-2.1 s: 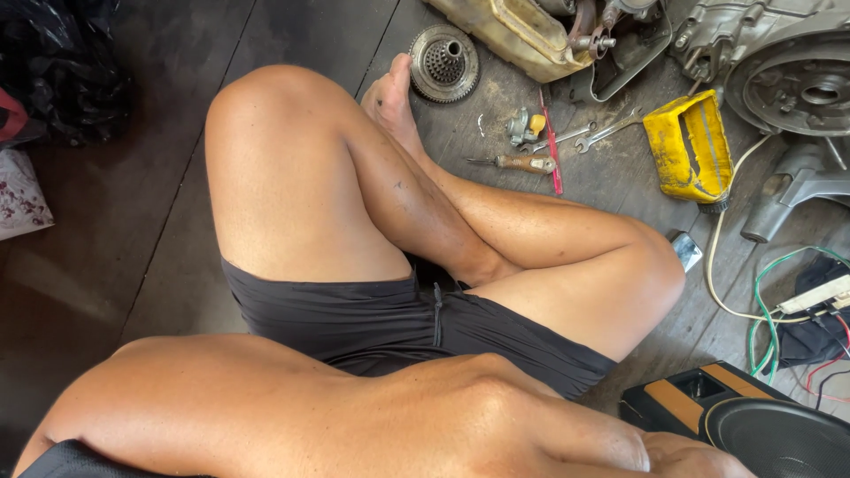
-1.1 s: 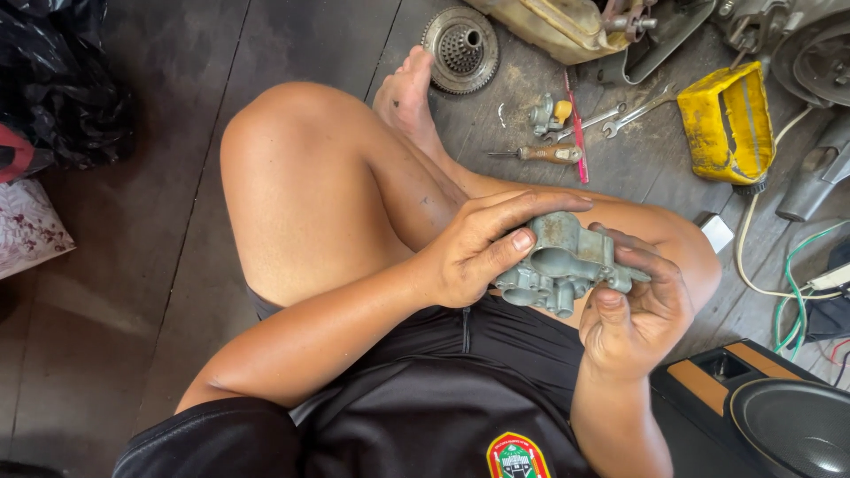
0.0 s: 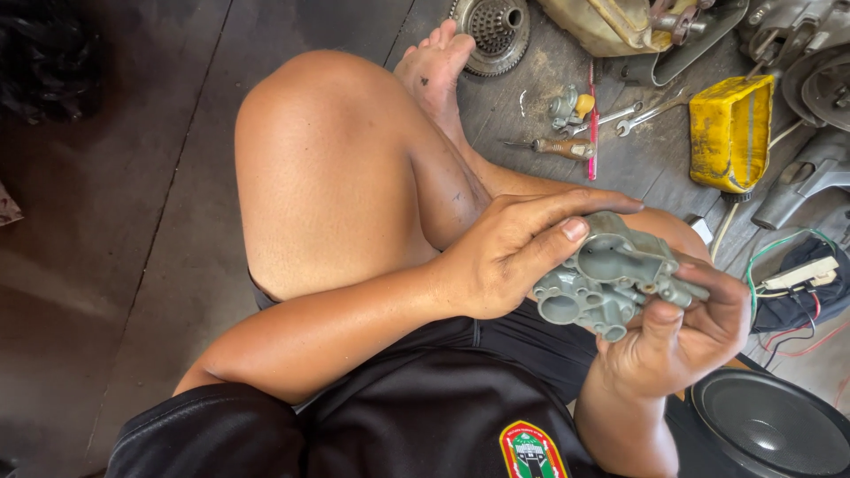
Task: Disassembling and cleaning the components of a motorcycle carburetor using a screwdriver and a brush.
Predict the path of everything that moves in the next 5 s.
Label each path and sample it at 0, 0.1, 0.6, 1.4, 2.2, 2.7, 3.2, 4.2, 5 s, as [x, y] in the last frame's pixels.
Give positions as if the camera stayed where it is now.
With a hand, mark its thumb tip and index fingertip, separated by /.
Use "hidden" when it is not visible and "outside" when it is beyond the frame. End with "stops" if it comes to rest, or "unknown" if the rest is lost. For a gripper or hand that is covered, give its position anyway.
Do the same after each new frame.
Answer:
grey metal carburetor body: [607, 276] [610, 271] [610, 271] [604, 269] [585, 279] [576, 273] [593, 285] [590, 276] outside
left hand: [575, 227]/[627, 207] [578, 222]/[621, 206] [576, 221]/[624, 200] [567, 219]/[616, 204] [563, 225]/[612, 212] [559, 223]/[597, 207] [558, 236]/[607, 222] [559, 222]/[605, 217] outside
right hand: [663, 314]/[681, 280] [664, 307]/[680, 273] [662, 309]/[684, 273] [656, 304]/[682, 267] [625, 304]/[595, 244] [624, 307]/[593, 243] [769, 367]/[772, 363] [641, 306]/[652, 231] outside

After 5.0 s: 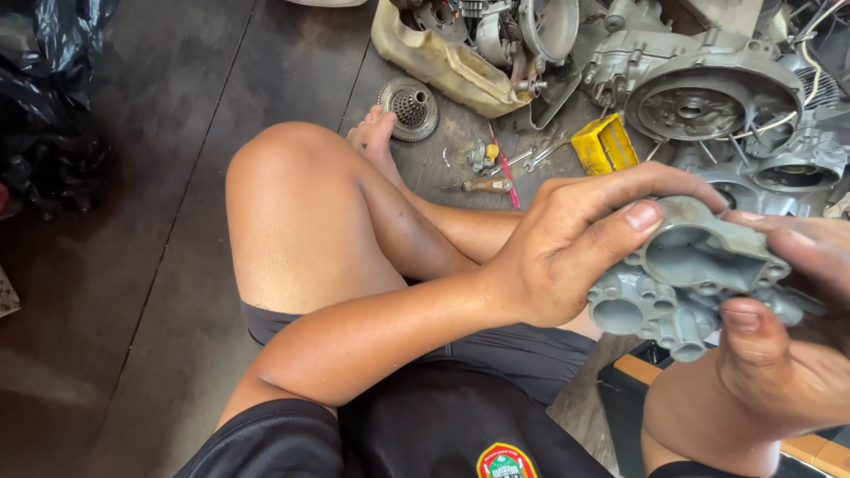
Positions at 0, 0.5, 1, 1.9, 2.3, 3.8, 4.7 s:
grey metal carburetor body: [691, 279] [654, 298] [763, 322] [686, 269] [668, 252] [651, 260] [651, 258]
left hand: [643, 213]/[707, 205] [630, 242]/[692, 244] [726, 258]/[785, 254] [644, 212]/[706, 205] [616, 203]/[668, 191] [599, 211]/[653, 211] [603, 213]/[650, 206]
right hand: [732, 291]/[784, 243] [677, 320]/[736, 282] [827, 352]/outside [768, 283]/[770, 244] [739, 254]/[736, 225] [688, 246]/[692, 230] [699, 254]/[703, 234]

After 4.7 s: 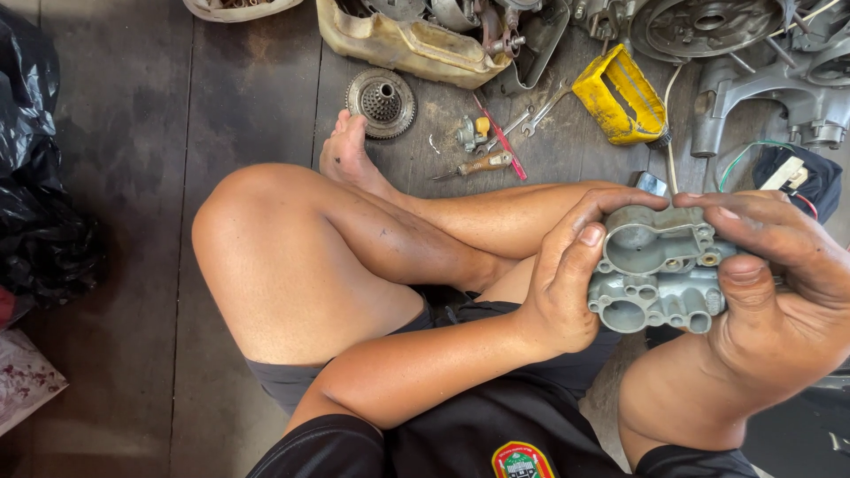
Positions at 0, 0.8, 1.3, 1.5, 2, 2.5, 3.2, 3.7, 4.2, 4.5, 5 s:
grey metal carburetor body: [660, 270] [655, 264] [659, 265] [659, 263] [652, 264] [657, 265] [671, 268] [686, 276] [683, 268] [698, 258] [683, 260]
left hand: [595, 230]/[652, 202] [594, 226]/[650, 197] [602, 228]/[651, 196] [603, 226]/[653, 196] [594, 224]/[649, 199] [601, 227]/[652, 198] [617, 227]/[669, 201] [630, 235]/[681, 210] [635, 263]/[675, 205] [636, 261]/[669, 196] [643, 249]/[654, 217]
right hand: [715, 263]/[720, 228] [707, 257]/[716, 223] [711, 261]/[719, 227] [712, 260]/[723, 225] [699, 261]/[714, 227] [708, 261]/[718, 228] [739, 257]/[743, 228] [768, 255]/[754, 237] [753, 246]/[766, 212] [813, 264]/[821, 211] [806, 235]/[773, 235]

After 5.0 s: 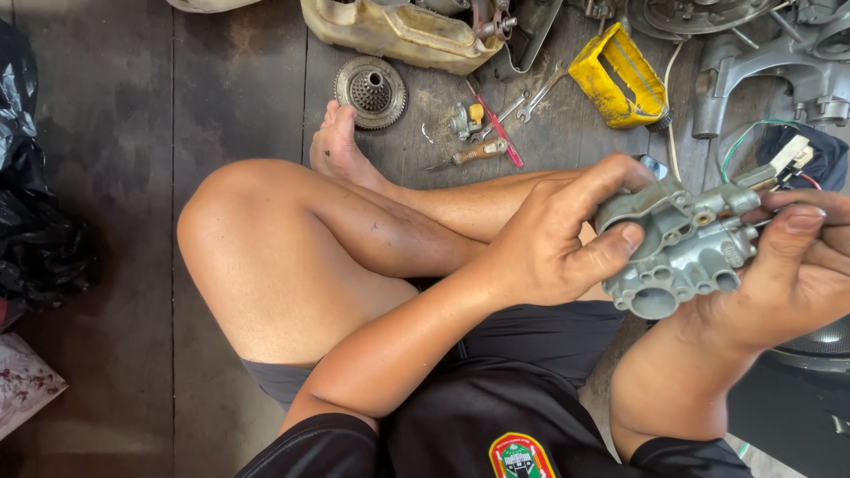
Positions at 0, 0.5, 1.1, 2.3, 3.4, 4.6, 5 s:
grey metal carburetor body: [680, 244] [663, 254] [641, 252] [639, 257] [644, 249] stops
left hand: [636, 235]/[648, 201] [634, 255]/[668, 185] [641, 243]/[636, 206] [636, 240]/[630, 214] [615, 219]/[642, 199] [620, 214]/[651, 210] [624, 208]/[644, 208]
right hand: [807, 213]/[772, 215] [786, 213]/[753, 212] [729, 195]/[737, 196] [760, 175]/[755, 183] [728, 183]/[736, 187] [736, 191]/[752, 194] [725, 191]/[736, 193]

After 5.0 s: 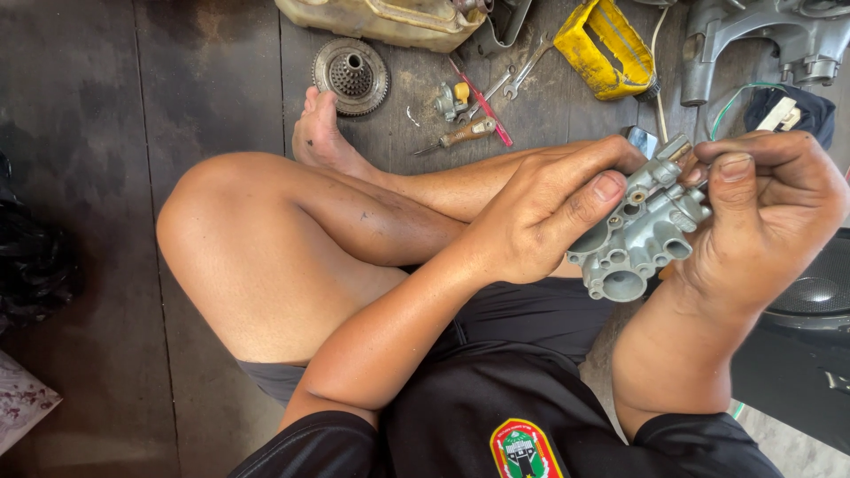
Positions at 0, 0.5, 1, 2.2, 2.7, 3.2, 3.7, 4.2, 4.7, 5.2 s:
grey metal carburetor body: [637, 223] [661, 273] [772, 414] [615, 201] [642, 185] stops
left hand: [617, 184]/[638, 182] [647, 245]/[666, 214] [753, 377]/[760, 370] [597, 162]/[623, 155] [620, 143]/[643, 144] [614, 147]/[642, 141] [611, 149]/[651, 141] [609, 149]/[650, 143] [620, 149]/[642, 138] [626, 151]/[644, 138]
right hand: [723, 158]/[735, 160] [766, 204]/[759, 201] [793, 380]/[793, 382] [691, 130]/[692, 130] [726, 124]/[729, 123] [740, 123]/[745, 127] [746, 130]/[750, 133] [741, 130]/[747, 132] [725, 127]/[727, 129] [725, 127]/[723, 131]

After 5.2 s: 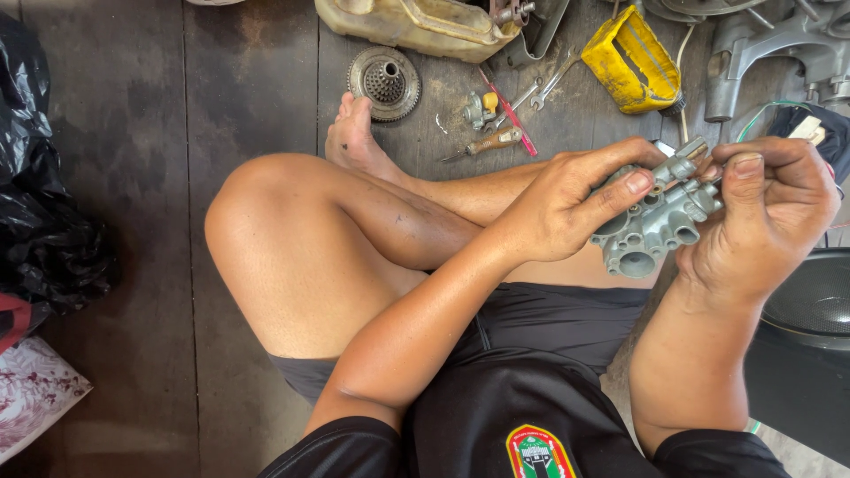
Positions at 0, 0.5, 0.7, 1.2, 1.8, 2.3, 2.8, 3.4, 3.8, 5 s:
grey metal carburetor body: [655, 212] [649, 208] [646, 209] [620, 202] [633, 161] [624, 151] [580, 146] [515, 114] [525, 130] [648, 413]
left hand: [644, 183]/[661, 169] [637, 179]/[654, 170] [637, 178]/[649, 174] [651, 179]/[642, 169] [627, 128]/[623, 127] [614, 123]/[600, 120] [559, 129]/[560, 118] [473, 103]/[485, 87] [491, 107]/[500, 95] [712, 429]/[694, 388]
right hand: [741, 161]/[739, 164] [730, 163]/[735, 160] [724, 164]/[728, 160] [687, 161]/[685, 155] [687, 182]/[685, 132] outside outside [640, 296]/[612, 291] [560, 134]/[565, 108] [713, 349]/[682, 344]

